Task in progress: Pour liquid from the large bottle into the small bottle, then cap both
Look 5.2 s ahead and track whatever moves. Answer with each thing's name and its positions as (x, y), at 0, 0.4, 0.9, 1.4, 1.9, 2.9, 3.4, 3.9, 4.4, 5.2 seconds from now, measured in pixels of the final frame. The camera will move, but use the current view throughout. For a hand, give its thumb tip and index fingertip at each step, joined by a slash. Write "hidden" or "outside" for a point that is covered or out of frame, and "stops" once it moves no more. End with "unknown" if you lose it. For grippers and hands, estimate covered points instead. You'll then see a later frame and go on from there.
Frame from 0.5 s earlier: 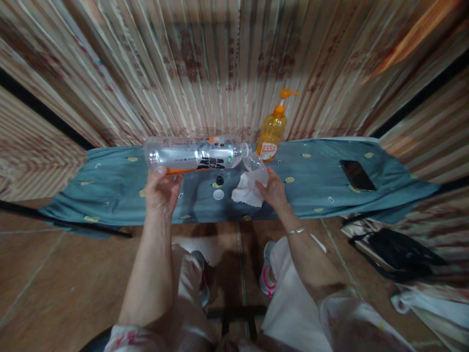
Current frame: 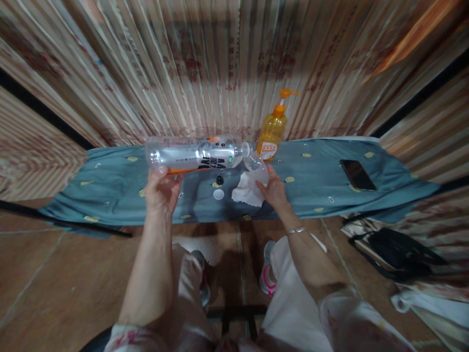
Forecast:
left hand: (170, 169)/(160, 153) (170, 169)/(158, 152) (170, 169)/(157, 150) (171, 170)/(157, 149) (171, 170)/(157, 148) (171, 170)/(158, 149) (171, 170)/(160, 150) (174, 171)/(163, 151) (170, 168)/(168, 158) (167, 165)/(168, 158)

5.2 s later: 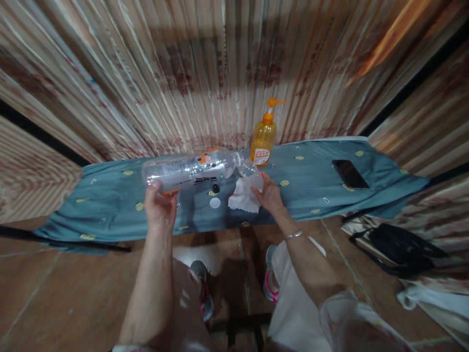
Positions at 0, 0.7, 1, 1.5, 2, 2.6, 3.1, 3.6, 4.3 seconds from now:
left hand: (161, 180)/(162, 172) (159, 179)/(162, 173) (161, 179)/(162, 173) (164, 179)/(163, 176) (167, 179)/(164, 168) (165, 179)/(158, 164) (164, 179)/(157, 167) (165, 180)/(159, 174) (163, 180)/(158, 172)

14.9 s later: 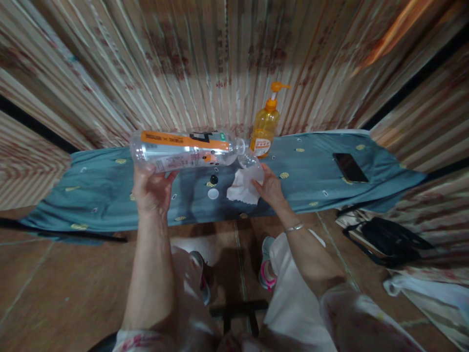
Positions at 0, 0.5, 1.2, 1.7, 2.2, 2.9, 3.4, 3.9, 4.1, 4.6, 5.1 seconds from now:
large clear bottle with orange and silver label: (185, 151) (184, 150) (183, 148) (181, 148) (178, 148) stops
left hand: (156, 166)/(152, 151) (158, 164)/(150, 149) (157, 160)/(149, 145) (153, 161)/(146, 147) (153, 162)/(143, 145) stops

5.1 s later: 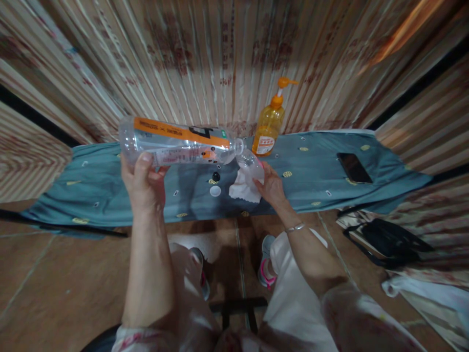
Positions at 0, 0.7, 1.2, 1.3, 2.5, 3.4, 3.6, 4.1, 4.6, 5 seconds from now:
large clear bottle with orange and silver label: (180, 142) (180, 142) (180, 142) (180, 142) (182, 147) stops
left hand: (154, 156)/(142, 138) (155, 156)/(143, 138) (154, 157)/(146, 140) (155, 157)/(144, 140) (158, 157)/(143, 135) (165, 159)/(145, 137) (160, 157)/(151, 144) (156, 159)/(156, 150) (156, 158)/(157, 149) (157, 157)/(148, 142)

